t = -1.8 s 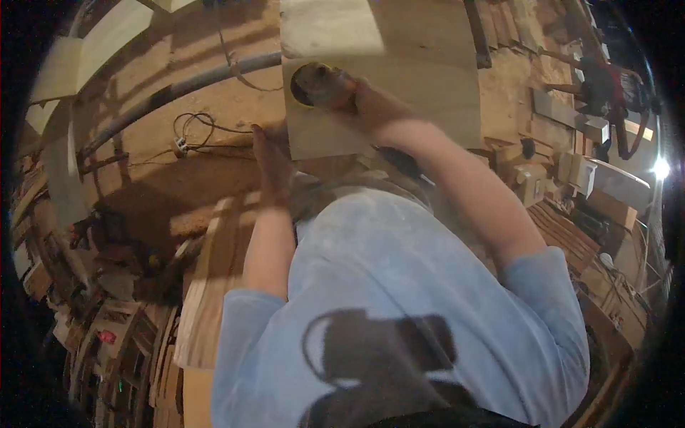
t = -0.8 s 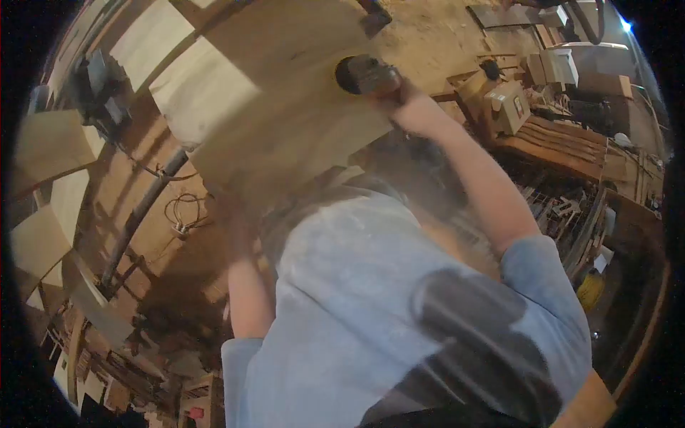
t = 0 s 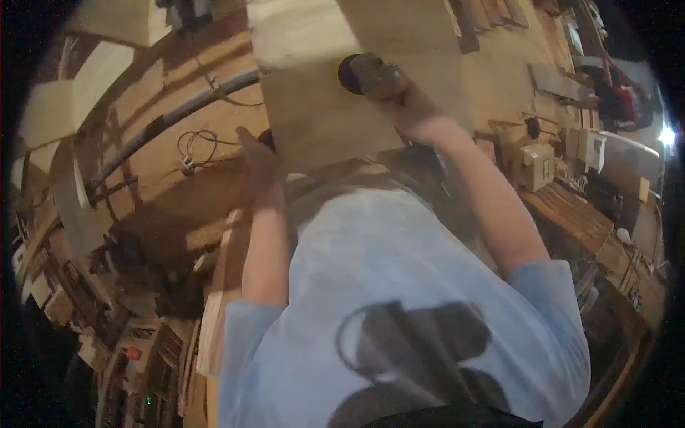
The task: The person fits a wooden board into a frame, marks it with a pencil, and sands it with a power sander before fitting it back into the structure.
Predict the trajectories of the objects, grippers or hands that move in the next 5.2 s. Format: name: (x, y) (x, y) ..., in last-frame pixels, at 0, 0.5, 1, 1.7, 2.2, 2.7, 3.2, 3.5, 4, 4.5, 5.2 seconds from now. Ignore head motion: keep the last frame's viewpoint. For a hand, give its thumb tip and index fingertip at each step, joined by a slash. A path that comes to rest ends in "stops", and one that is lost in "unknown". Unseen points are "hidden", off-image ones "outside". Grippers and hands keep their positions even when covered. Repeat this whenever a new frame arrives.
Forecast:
orange and black power disc sander: (390, 94) (309, 105) (428, 95) (476, 93) (353, 87) (347, 81) (442, 80) (478, 85) (381, 68) (303, 81) (426, 70)
light plywood board: (359, 64) (359, 69) (357, 73) (373, 63) (355, 65) (359, 65) (361, 63) (371, 63) (354, 64) stops
left hand: (243, 130)/(282, 126) (247, 134)/(280, 125) (254, 112)/(267, 122) (295, 107)/(292, 118) (295, 138)/(290, 126) (284, 143)/(284, 129) (302, 128)/(294, 116) (300, 129)/(290, 115) (298, 135)/(293, 121) (298, 134)/(298, 131) (306, 124)/(293, 122)
right hand: (377, 103)/(380, 92) (288, 104)/(293, 88) (410, 96)/(417, 83) (466, 84)/(470, 81) (339, 85)/(338, 75) (323, 79)/(330, 63) (429, 79)/(436, 64) (465, 76)/(468, 68) (369, 61)/(367, 54) (271, 80)/(281, 66) (411, 63)/(412, 50)

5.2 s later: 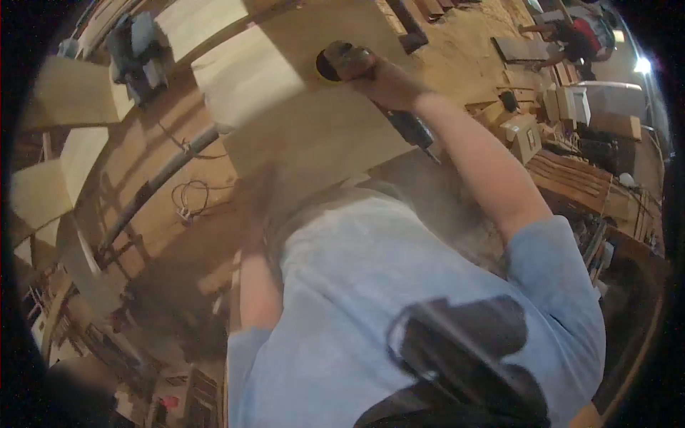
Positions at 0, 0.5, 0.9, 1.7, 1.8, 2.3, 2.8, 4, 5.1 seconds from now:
orange and black power disc sander: (370, 83) (420, 73) (384, 91) (249, 134) (264, 125) (380, 77) (370, 68) (369, 58) (249, 95)
light plywood board: (306, 96) (309, 96) (303, 115) (309, 114) (306, 112) (312, 109) (306, 115) (312, 108) (299, 117)
left hand: (272, 166)/(262, 165) (267, 173)/(261, 172) (270, 184)/(266, 178) (271, 198)/(270, 182) (273, 197)/(273, 181) (285, 210)/(282, 192) (276, 194)/(268, 182) (308, 163)/(295, 153) (277, 195)/(268, 185)
right hand: (352, 83)/(352, 67) (405, 65)/(408, 58) (369, 95)/(381, 89) (217, 142)/(237, 117) (231, 132)/(257, 109) (360, 74)/(364, 63) (351, 61)/(353, 58) (343, 50)/(345, 39) (218, 92)/(218, 86)

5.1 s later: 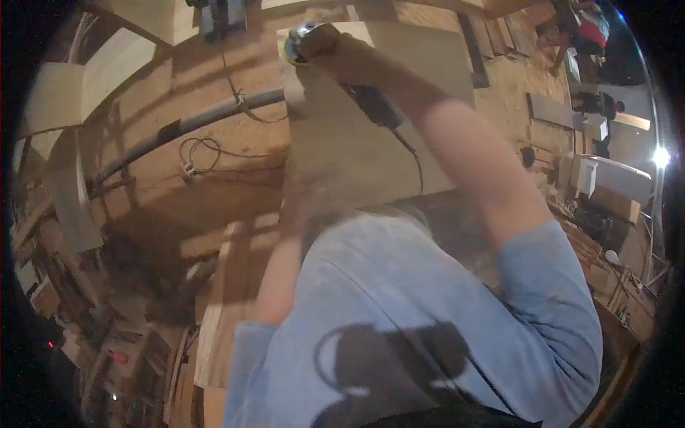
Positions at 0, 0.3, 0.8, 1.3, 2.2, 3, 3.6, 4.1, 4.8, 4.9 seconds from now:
orange and black power disc sander: (340, 73) (338, 68) (451, 72) (454, 66) (352, 50) (480, 71) (365, 64) (370, 80) (480, 96) (470, 97)
light plywood board: (377, 112) (376, 113) (383, 111) (388, 107) (382, 109) (390, 106) (378, 112) (381, 112) (388, 105) (389, 105)
left hand: (331, 178)/(321, 165) (334, 179)/(319, 161) (326, 189)/(315, 161) (336, 192)/(316, 175) (333, 176)/(324, 167) (327, 175)/(310, 160) (328, 177)/(321, 165) (340, 184)/(331, 166) (324, 176)/(315, 167) (336, 175)/(325, 166)
right hand: (312, 56)/(311, 51) (304, 60)/(303, 48) (437, 57)/(439, 51) (444, 47)/(443, 52) (323, 40)/(326, 33) (469, 50)/(466, 50) (335, 52)/(340, 47) (335, 68)/(336, 57) (468, 79)/(468, 73) (459, 80)/(460, 75)

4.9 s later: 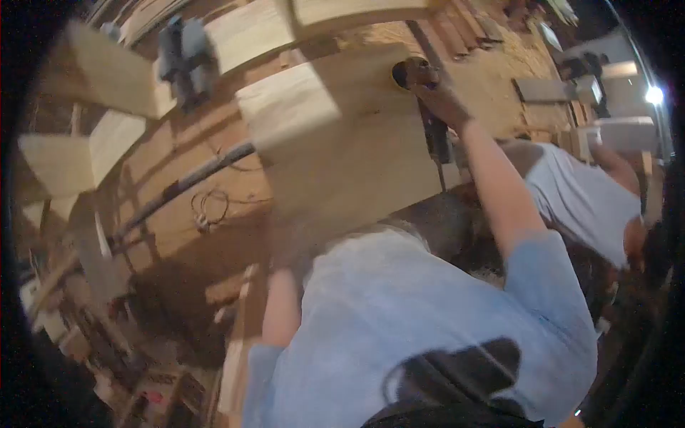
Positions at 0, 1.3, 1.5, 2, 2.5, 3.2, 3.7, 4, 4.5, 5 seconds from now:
orange and black power disc sander: (427, 101) (459, 117) (449, 121) (291, 174) (425, 144) (337, 193) (417, 209) (495, 191) (519, 194) (476, 173)
light plywood board: (345, 134) (351, 135) (348, 136) (343, 143) (350, 134) (343, 148) (352, 145) (360, 138) (360, 110) (360, 110)
left hand: (306, 209)/(300, 203) (301, 225)/(299, 203) (310, 219)/(302, 199) (308, 215)/(300, 197) (313, 216)/(292, 200) (259, 222)/(277, 210) (284, 214)/(292, 208) (297, 202)/(295, 193) (304, 171)/(287, 165) (388, 188)/(373, 180)
right hand: (410, 88)/(412, 82) (433, 100)/(435, 95) (431, 107)/(434, 103) (277, 160)/(290, 145) (406, 140)/(413, 134) (331, 181)/(335, 162) (386, 210)/(392, 199) (474, 181)/(477, 179) (508, 178)/(502, 176) (455, 149)/(450, 150)

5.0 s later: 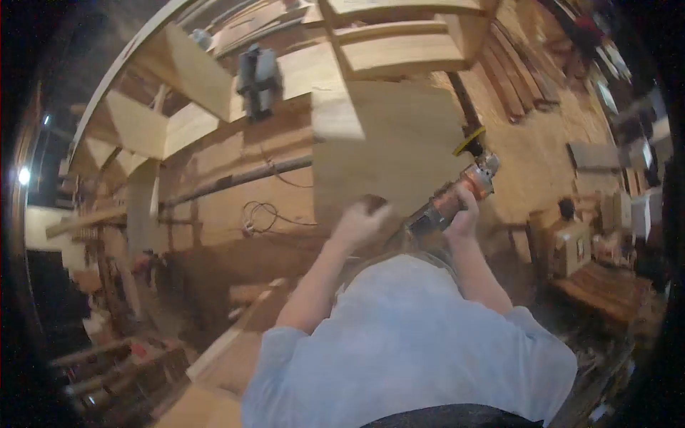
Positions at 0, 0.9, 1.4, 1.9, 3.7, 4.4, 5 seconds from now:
orange and black power disc sander: (455, 196) (241, 180) (189, 139) (193, 117) (201, 127) stops
light plywood board: (385, 150) (385, 150) (385, 150) (385, 150) (474, 132) (435, 10) (413, 5)
left hand: (390, 213)/(382, 206) (261, 220)/(256, 205) (210, 156)/(207, 162) (207, 122)/(203, 127) (355, 138)/(351, 150) (404, 45)/(389, 38) (319, 13)/(309, 14)
right hand: (461, 188)/(457, 189) (255, 188)/(262, 178) (376, 251)/(380, 248) (373, 410)/(366, 400) (563, 108)/(556, 105) outside outside

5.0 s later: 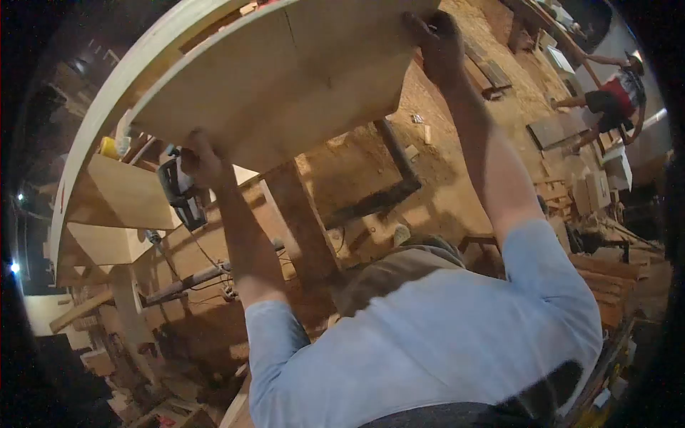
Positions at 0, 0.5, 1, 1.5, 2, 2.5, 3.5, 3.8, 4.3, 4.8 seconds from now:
light plywood board: (289, 80) (315, 87) (286, 96) (295, 83) (293, 75) (284, 75) (278, 71) (281, 77) (288, 77) (284, 87)
left hand: (194, 136)/(187, 137) (219, 114)/(198, 115) (204, 124)/(180, 125) (199, 113)/(182, 115) (219, 133)/(196, 139) (225, 135)/(215, 145) (228, 125)/(222, 138) (225, 129)/(210, 146) (245, 139)/(219, 132) (249, 145)/(224, 139)
right hand: (408, 13)/(406, 10) (422, 34)/(417, 33) (408, 16)/(404, 12) (393, 13)/(392, 7) (387, 34)/(395, 33) (391, 68)/(400, 83) (374, 73)/(367, 85) (393, 70)/(403, 76) (394, 67)/(399, 68) (391, 78)/(394, 72)

